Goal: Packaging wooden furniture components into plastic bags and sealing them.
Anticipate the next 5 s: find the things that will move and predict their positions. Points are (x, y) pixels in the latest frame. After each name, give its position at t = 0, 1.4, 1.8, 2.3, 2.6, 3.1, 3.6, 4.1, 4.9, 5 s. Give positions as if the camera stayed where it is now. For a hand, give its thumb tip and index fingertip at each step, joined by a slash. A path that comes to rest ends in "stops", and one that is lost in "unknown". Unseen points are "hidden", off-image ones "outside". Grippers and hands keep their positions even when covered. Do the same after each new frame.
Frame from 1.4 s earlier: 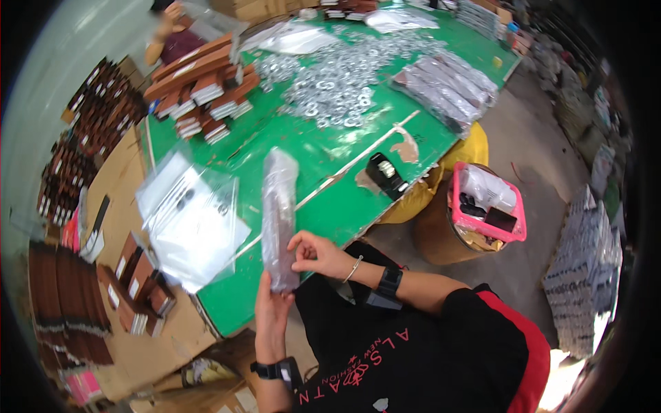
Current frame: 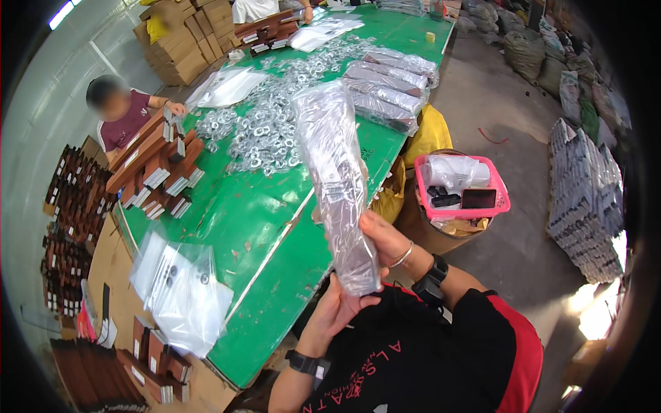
plastic-wrapped package of wooden parts: (337, 188) (357, 189) (357, 129) (363, 123) stops
left hand: (340, 276)/(368, 262) (283, 250)/(246, 204) (285, 290)/(279, 271) (311, 324)/(311, 320) (310, 314)/(311, 309) (305, 322)/(305, 316) (276, 398)/(263, 393) outside outside outside
right hand: (362, 218)/(334, 211) (391, 225)/(383, 171) (370, 150)/(362, 119) (388, 169)/(387, 164) (481, 303)/(481, 297) (418, 294)/(424, 292) (279, 325)/(280, 326) (272, 292)/(268, 292) (265, 323)/(264, 325) (263, 326)/(262, 328)

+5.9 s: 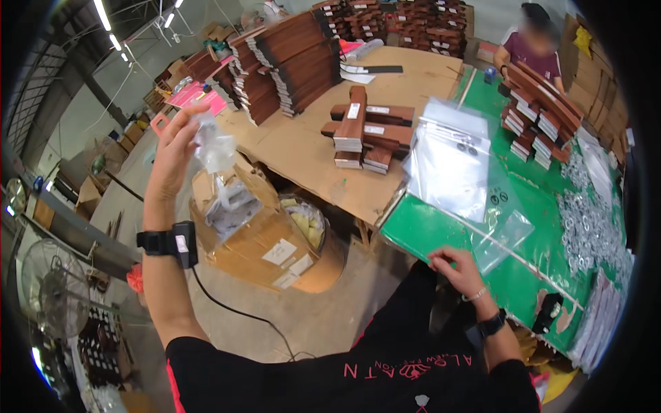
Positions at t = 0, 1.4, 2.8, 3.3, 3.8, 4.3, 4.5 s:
thin translucent wrapping sheet: (214, 148) (472, 273) (485, 249) (480, 247) (490, 244) stops
brown wooden parts with white label: (352, 118) (352, 118) (352, 118) (352, 118) (352, 118) (345, 116) (337, 119)
left hand: (201, 132)/(210, 118) (457, 277)/(477, 242) (462, 250)/(474, 239) (458, 273)/(468, 240) (462, 255)/(465, 236) (355, 150)/(331, 114) (335, 146)/(321, 116)
right hand: (435, 260)/(431, 258) (505, 245)/(507, 232) (466, 271)/(474, 265) (524, 238)/(522, 237) (454, 221)/(451, 211) (460, 225)/(456, 221) (452, 226)/(448, 221)

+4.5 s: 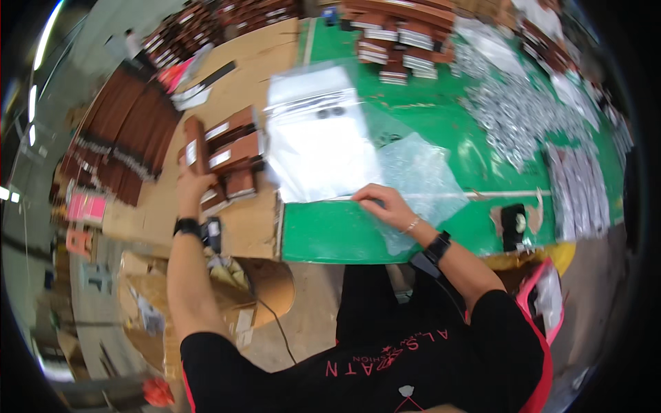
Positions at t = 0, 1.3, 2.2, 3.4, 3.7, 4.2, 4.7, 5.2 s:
thin translucent wrapping sheet: (415, 186) (415, 186) (402, 186) (393, 194) (378, 223) (397, 197) (388, 201) (387, 218)
brown wooden parts with white label: (196, 155) (399, 167) (398, 212) (387, 220) (390, 190) (408, 230) (408, 225) (429, 183)
left hand: (207, 184)/(180, 161) (356, 197)/(399, 201) (397, 268)/(409, 246) (392, 259)/(392, 256) (391, 259)/(394, 252) (390, 263)/(398, 257) (390, 271)/(397, 262) (389, 219)/(387, 210)
right hand: (361, 205)/(354, 202) (418, 183)/(374, 178) (418, 237)/(413, 191) (411, 236)/(405, 204) (418, 225)/(416, 188) (425, 252)/(430, 221) (433, 240)/(427, 209) (445, 224)/(451, 183)

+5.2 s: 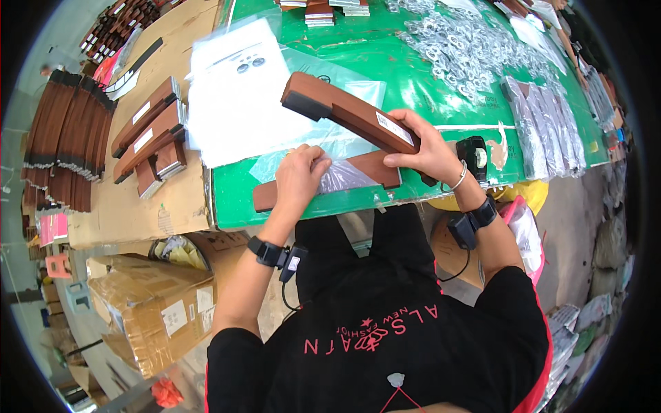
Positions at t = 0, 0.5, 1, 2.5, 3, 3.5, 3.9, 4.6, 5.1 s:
thin translucent wrapping sheet: (333, 165) (327, 159) (320, 154) (336, 154) (324, 155) (315, 161) (347, 185) (331, 206) (360, 129)
brown wooden parts with white label: (359, 119) (353, 185) (327, 186) (404, 82) (313, 108) (304, 117) (344, 237) (321, 183) (374, 83)
plain brown wooden part: (328, 180) (328, 180) hidden (329, 154) (333, 177) (333, 183) (334, 187) hidden hidden
left hand: (326, 166)/(322, 156) (321, 167)/(318, 170) (310, 164)/(313, 161) (309, 174)/(307, 157) (319, 196)/(323, 170) (328, 206)/(327, 178) (321, 201)/(328, 168) (319, 233)/(327, 214) (307, 146)/(289, 141)
right hand: (385, 162)/(388, 117) (383, 194)/(367, 162) (353, 195)/(333, 168) (411, 131)/(407, 104) (339, 132)/(333, 108) (345, 146)/(327, 113) (392, 249)/(361, 217) (349, 196)/(332, 157) (393, 129)/(403, 87)

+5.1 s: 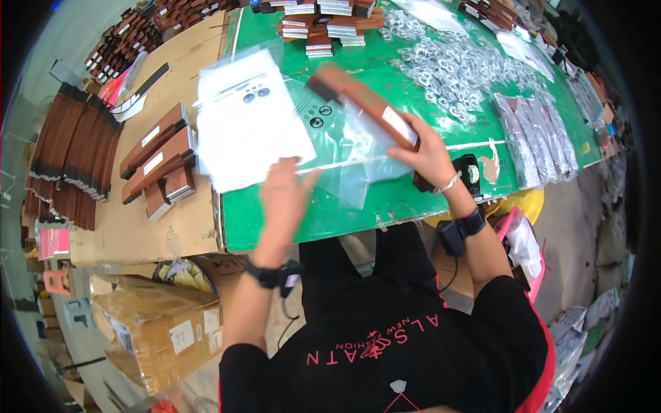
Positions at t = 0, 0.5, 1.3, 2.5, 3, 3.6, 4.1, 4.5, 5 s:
thin translucent wrapping sheet: (362, 155) (380, 120) (377, 138) (377, 138) (366, 142) (355, 124) (386, 164) (350, 217) (337, 196)
brown wooden parts with white label: (374, 112) (385, 104) (388, 130) (387, 127) (380, 138) (354, 141) (397, 157) (364, 200) (333, 213)
clear plastic bag with printed symbols: (323, 121) (313, 131) (302, 155) (258, 183) (289, 192) (277, 190) (258, 131) (310, 153) (282, 172)
left hand: (313, 171)/(296, 167) (321, 174)/(309, 159) (325, 216)/(310, 216) (232, 207)/(236, 208) (259, 202)/(264, 204) (237, 193)/(233, 178) (233, 135)/(225, 117) (346, 181)/(343, 153) (357, 178)/(355, 166)
right hand: (392, 154)/(400, 113) (391, 139)/(408, 109) (313, 220)/(319, 217) (399, 130)/(407, 121) (388, 150)/(409, 145) (368, 162)/(370, 128) (415, 178)/(412, 135) (375, 207)/(355, 191) (343, 231)/(342, 189)

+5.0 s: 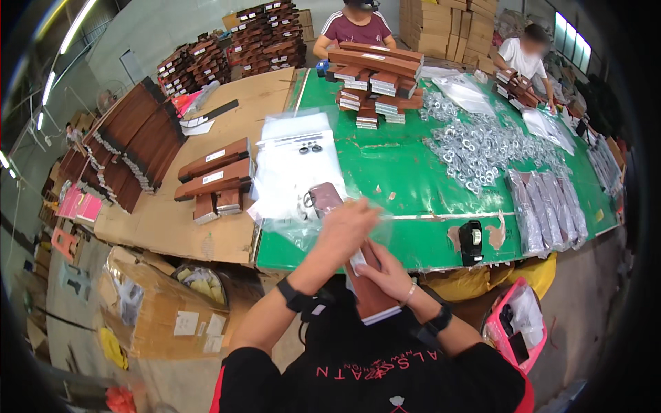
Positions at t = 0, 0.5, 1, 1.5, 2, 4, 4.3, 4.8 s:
thin translucent wrapping sheet: (358, 239) (351, 219) hidden hidden hidden hidden hidden hidden
brown wooden parts with white label: (352, 251) (364, 227) (344, 221) (360, 205) (340, 202) (349, 191) stops
clear plastic bag with printed symbols: (318, 212) (357, 188) (352, 213) (361, 218) (347, 209) (357, 204) stops
left hand: (376, 226)/(376, 217) (358, 251)/(371, 230) (416, 299)/(421, 294) (386, 303)/(405, 285) (418, 258)/(416, 221) (427, 247)/(429, 212) (423, 247)/(426, 214) (439, 246)/(444, 211)
right hand: (358, 268)/(363, 236) (377, 238)/(360, 240) (345, 242)/(349, 226) (358, 213)/(362, 201) (357, 215)/(353, 193) (409, 235)/(406, 235) (416, 211)/(410, 207) (387, 217)/(380, 213)

